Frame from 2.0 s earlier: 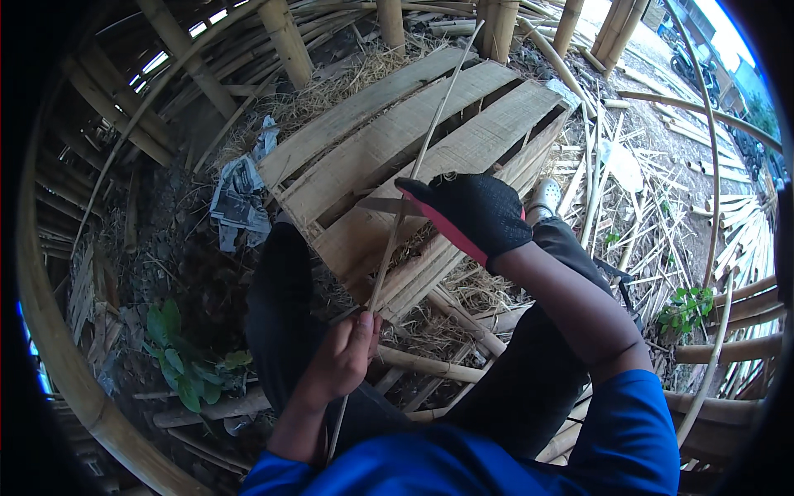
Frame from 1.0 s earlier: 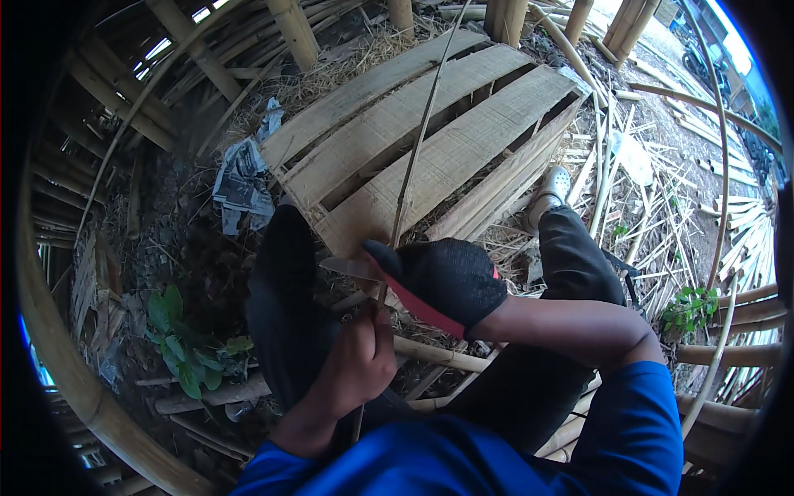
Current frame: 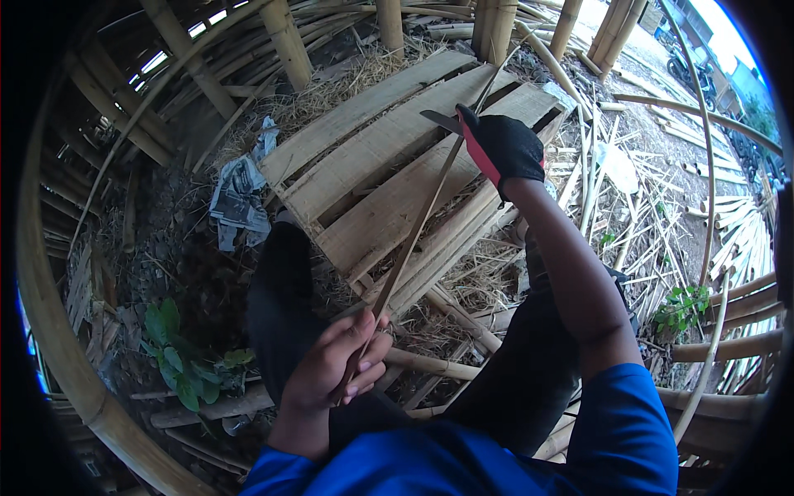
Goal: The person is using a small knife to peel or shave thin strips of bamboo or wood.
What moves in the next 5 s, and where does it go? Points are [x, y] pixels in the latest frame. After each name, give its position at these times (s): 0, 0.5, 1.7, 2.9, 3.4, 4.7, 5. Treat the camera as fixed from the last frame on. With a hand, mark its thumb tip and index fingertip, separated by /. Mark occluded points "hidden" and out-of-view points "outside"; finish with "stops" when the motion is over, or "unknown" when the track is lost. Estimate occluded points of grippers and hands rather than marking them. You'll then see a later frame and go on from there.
small knife: [452, 124] [422, 151] [376, 231] [348, 364] [612, 178] [553, 78] [556, 83]
long thin bamboo strip: [421, 221] [411, 218] [419, 197] [397, 163] [370, 128] [390, 224] [372, 135]
left hand: [364, 306]/[387, 328] [352, 295]/[365, 324] [390, 189]/[406, 220] [416, 102]/[419, 120] [370, 105]/[379, 123] [186, 414]/[185, 386] [301, 489]/[288, 479]
right hand: [462, 106]/[480, 137] [439, 130]/[458, 163] [408, 209]/[404, 207] [389, 340]/[347, 309] [650, 123]/[620, 112] [529, 82]/[505, 88] [534, 87]/[514, 90]

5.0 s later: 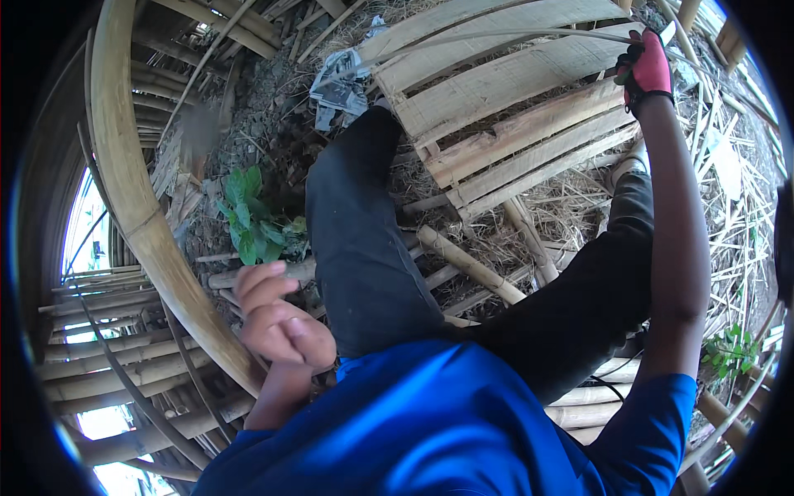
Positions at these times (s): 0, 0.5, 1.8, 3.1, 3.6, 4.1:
small knife: [665, 27] [673, 42] [517, 77] [646, 17] [513, 61] [535, 32]
long thin bamboo strip: [478, 36] [478, 60] [479, 119] [548, 131] [478, 138] [474, 147]
left hand: [292, 324]/[285, 309] [412, 320]/[422, 290] [434, 146]/[439, 37] [429, 273]/[473, 232] [456, 159]/[494, 183] [445, 172]/[456, 205]
right hand: [645, 27]/[627, 26] [655, 31]/[638, 30] [495, 80]/[474, 92] [639, 18]/[615, 45] [508, 56]/[493, 101] [543, 45]/[547, 57]

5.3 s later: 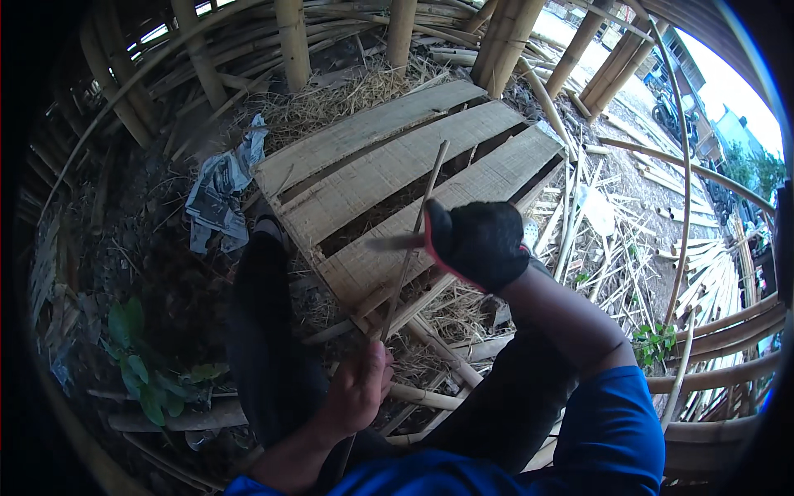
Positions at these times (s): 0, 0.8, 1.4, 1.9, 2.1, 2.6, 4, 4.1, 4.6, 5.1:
small knife: [404, 242] [390, 248] [410, 216] [431, 171] [484, 131] [391, 302] [385, 289] [397, 271] [387, 286] [390, 263]
left hand: [379, 340]/[388, 371] [371, 330]/[380, 369] [379, 333]/[386, 368] [380, 331]/[387, 367] [385, 340]/[394, 373] [394, 348]/[392, 381] [382, 343]/[384, 377] stops
right hand: [430, 209]/[446, 224] [413, 214]/[436, 230] [440, 171]/[456, 188] [454, 155]/[466, 168] [512, 119]/[508, 157] [417, 279]/[426, 274] [405, 252]/[439, 264] [414, 228]/[444, 243] [409, 238]/[436, 249] [413, 237]/[431, 239]

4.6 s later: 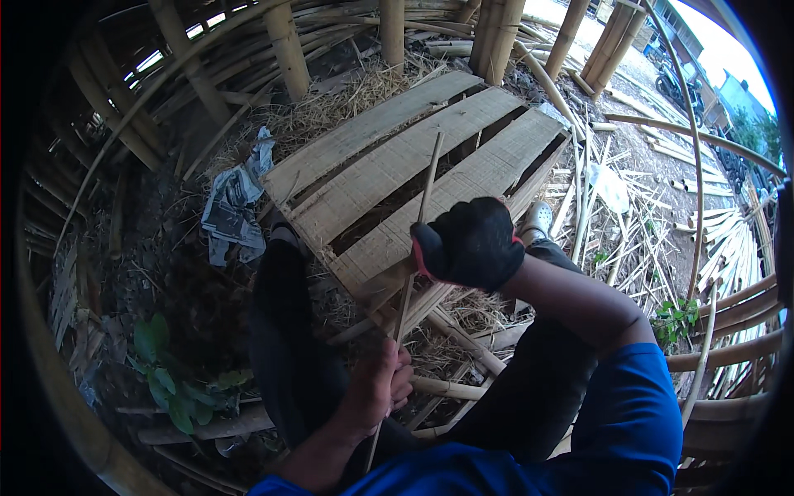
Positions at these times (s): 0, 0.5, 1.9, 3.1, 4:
small knife: [395, 278] [397, 256] [460, 124] [478, 170] [519, 59]
right hand: [411, 229]/[440, 238] [415, 228]/[435, 228] [480, 112]/[487, 140] [513, 180]/[487, 163] [528, 65]/[531, 86]

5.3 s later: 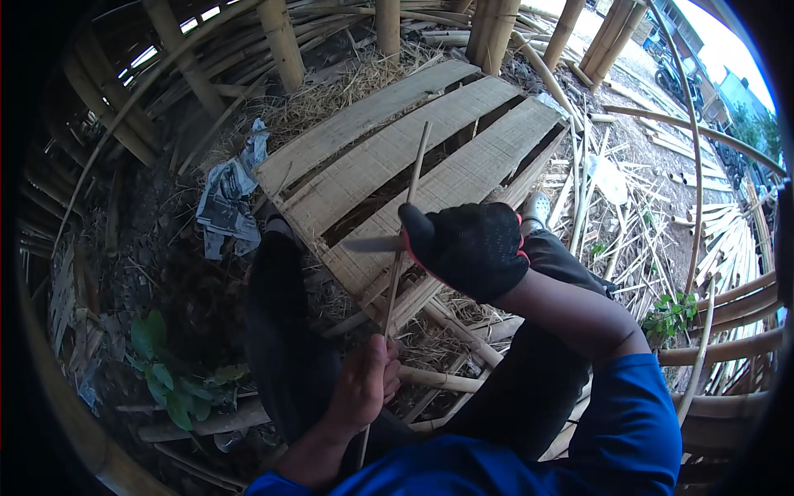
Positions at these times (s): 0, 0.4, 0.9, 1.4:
small knife: [382, 244] [397, 233] [388, 274] [378, 287]
right hand: [410, 228]/[416, 222] [418, 214]/[436, 216] [412, 236]/[431, 237] [401, 261]/[425, 266]

